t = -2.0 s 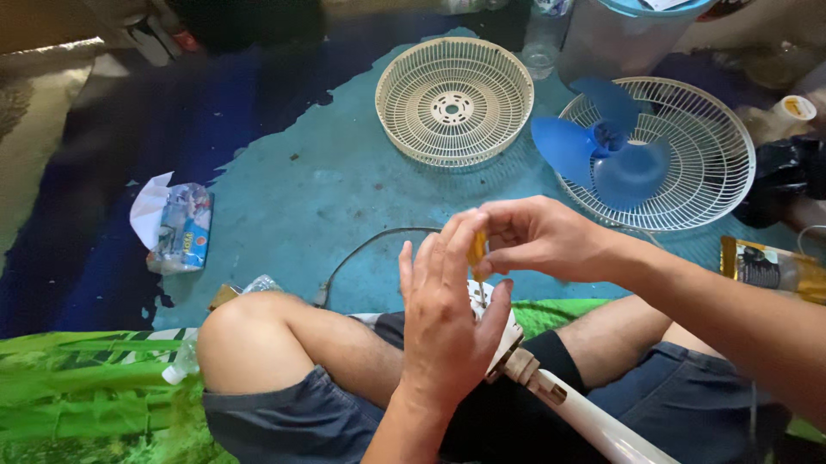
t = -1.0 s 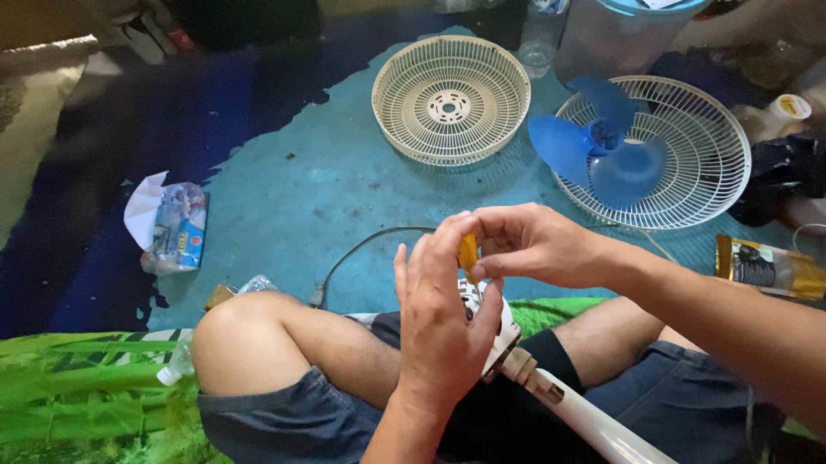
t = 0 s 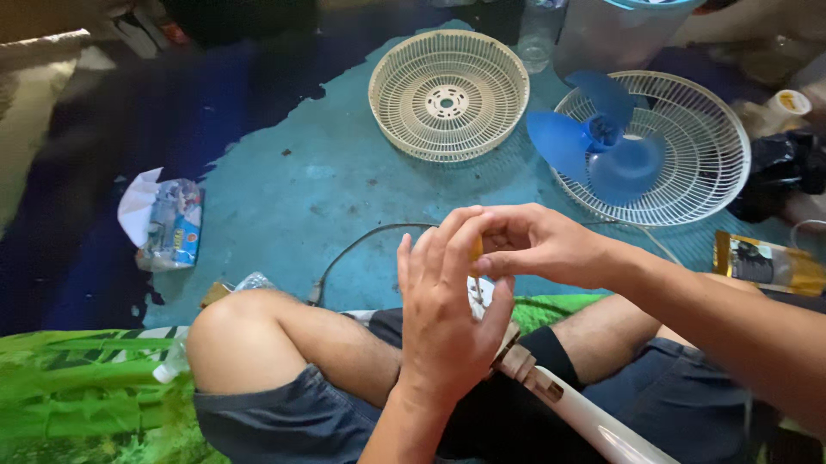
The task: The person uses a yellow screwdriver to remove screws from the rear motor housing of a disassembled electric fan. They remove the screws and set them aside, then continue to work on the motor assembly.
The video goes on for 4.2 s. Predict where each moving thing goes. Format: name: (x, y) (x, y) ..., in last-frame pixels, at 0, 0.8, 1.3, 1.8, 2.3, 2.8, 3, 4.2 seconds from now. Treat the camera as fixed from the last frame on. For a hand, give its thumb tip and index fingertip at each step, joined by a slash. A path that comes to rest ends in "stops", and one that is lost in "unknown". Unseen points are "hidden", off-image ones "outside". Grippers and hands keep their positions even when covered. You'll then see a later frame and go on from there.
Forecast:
left hand: (506, 284)/(485, 219) (495, 286)/(464, 221) (505, 286)/(474, 223) (509, 291)/(482, 229) (508, 289)/(476, 230) (502, 285)/(466, 229) (496, 281)/(457, 226) (522, 300)/(461, 213)
right hand: (483, 266)/(462, 249) (475, 272)/(453, 256) (481, 276)/(455, 258) (477, 287)/(461, 261) (479, 289)/(463, 282) (476, 288)/(463, 278) (474, 278)/(462, 272) (482, 267)/(460, 248)

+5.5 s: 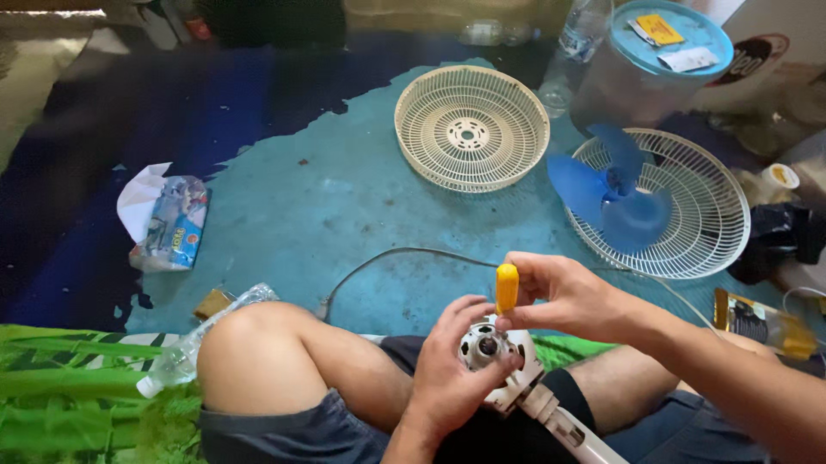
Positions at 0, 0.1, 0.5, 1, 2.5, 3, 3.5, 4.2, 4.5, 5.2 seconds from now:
yellow-handled screwdriver: (506, 296) (502, 294) (536, 288) (635, 300) (570, 316) (583, 331) (537, 296) (438, 274) (446, 272) (457, 274)
white fan motor with stand pole: (498, 361) (499, 358) (499, 356) (494, 347) (496, 346) (484, 340) (490, 343) (495, 344) (492, 343) (496, 350)
left hand: (519, 362)/(494, 311) (522, 375)/(499, 314) (520, 377)/(499, 321) (523, 368)/(498, 315) (549, 332)/(559, 315) (560, 347)/(563, 335) (531, 318)/(536, 304) (457, 294)/(464, 280) (460, 290)/(467, 279) (469, 298)/(476, 285)
right hand: (502, 326)/(501, 306) (500, 320)/(494, 307) (528, 319)/(520, 304) (617, 322)/(604, 304) (571, 344)/(545, 262) (612, 376)/(561, 344) (527, 294)/(526, 281) (519, 280)/(516, 275) (529, 277)/(519, 273) (514, 341)/(503, 337)

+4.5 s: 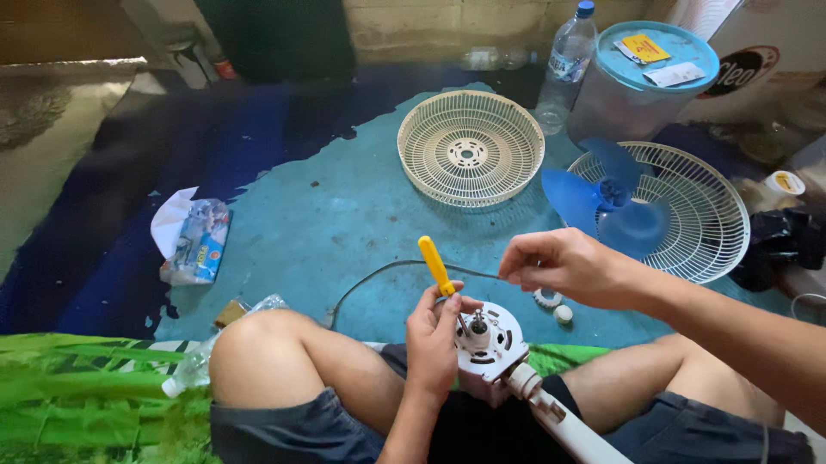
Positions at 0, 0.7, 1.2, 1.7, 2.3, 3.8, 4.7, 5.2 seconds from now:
yellow-handled screwdriver: (441, 278) (452, 280) (456, 281) (456, 281) (456, 282) (472, 274) (514, 264) (499, 259)
white fan motor with stand pole: (488, 347) (492, 353) (495, 353) (493, 353) (493, 352) (498, 350) (511, 352) (510, 354)
left hand: (455, 296)/(462, 285) (463, 303)/(470, 291) (466, 305)/(473, 293) (466, 304)/(473, 292) (467, 306)/(473, 293) (481, 297)/(484, 288) (516, 289)/(521, 274) (504, 284)/(511, 275)
right hand: (518, 281)/(509, 278) (505, 343)/(495, 339) (506, 350)/(500, 345) (506, 347)/(500, 346) (507, 351)/(504, 349) (525, 354)/(514, 349) (521, 344)/(509, 333) (530, 342)/(518, 340)

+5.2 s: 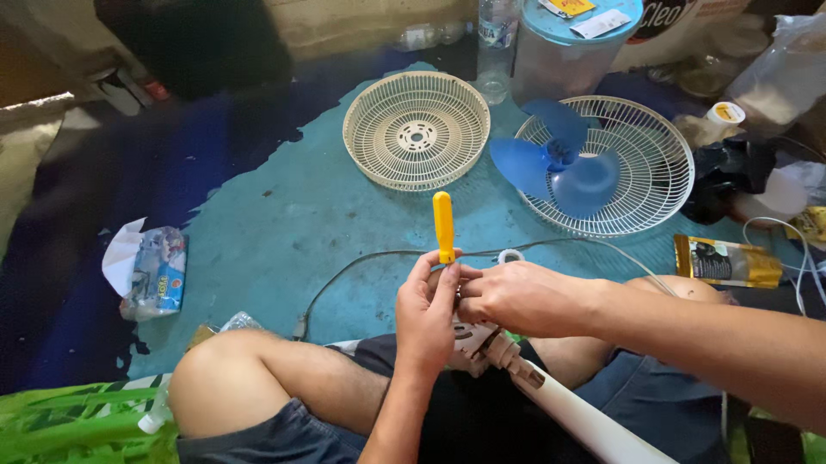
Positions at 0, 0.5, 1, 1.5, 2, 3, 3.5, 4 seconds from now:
yellow-handled screwdriver: (445, 241) (433, 249) (435, 252) (429, 253) (430, 254) (412, 254) stops
left hand: (454, 265)/(460, 255) (443, 272)/(450, 261) (445, 275)/(452, 262) (439, 274)/(446, 263) (440, 275)/(447, 262) (425, 270)/(434, 256) (428, 271)/(437, 257) (430, 276)/(438, 260)

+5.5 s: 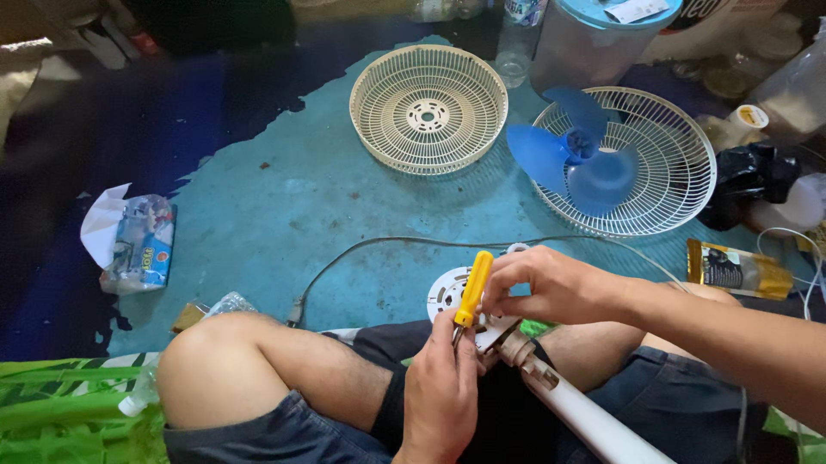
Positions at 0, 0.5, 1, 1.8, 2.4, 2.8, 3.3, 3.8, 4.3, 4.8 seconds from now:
yellow-handled screwdriver: (470, 300) (480, 304) (496, 238) (484, 273) (490, 253) (491, 257) (492, 260) (479, 267) (472, 271) (479, 280)
left hand: (466, 337)/(467, 317) (473, 333)/(472, 304) (486, 324)/(465, 302) (482, 323)/(476, 312) (479, 324)/(474, 316) (477, 325)/(474, 313) (480, 327)/(475, 313) (486, 310)/(474, 298) (480, 305)/(473, 294) (491, 304)/(475, 281)
right hand: (496, 316)/(489, 309) (493, 314)/(472, 300) (501, 232)/(490, 245) (485, 300)/(488, 285) (490, 277)/(489, 261) (489, 281)/(488, 265) (489, 282)/(486, 266) (479, 292)/(481, 274) (478, 269)/(440, 227) (473, 274)/(478, 253)

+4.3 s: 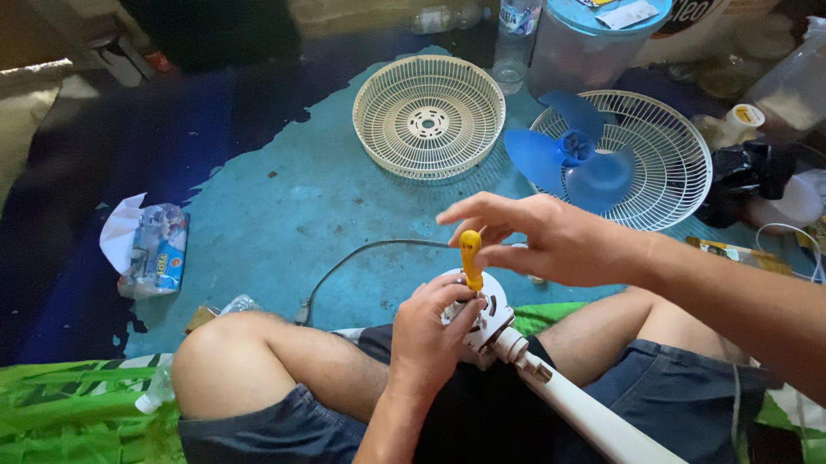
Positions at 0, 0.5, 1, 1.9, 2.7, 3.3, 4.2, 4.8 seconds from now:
yellow-handled screwdriver: (474, 271) (478, 276) (476, 278) (469, 289) (484, 278) (484, 287) stops
left hand: (481, 303)/(475, 293) (491, 301)/(476, 280) (458, 323)/(456, 314) (469, 327)/(462, 315) (469, 328)/(467, 319) (470, 325)/(468, 316) (470, 323)/(469, 316) (469, 321)/(471, 308)
right hand: (477, 266)/(439, 226) (472, 271)/(477, 251) (468, 291)/(461, 257) (466, 320)/(461, 301) (485, 297)/(480, 281) (475, 308)/(481, 296) (473, 307)/(482, 290) (476, 304)/(487, 293)

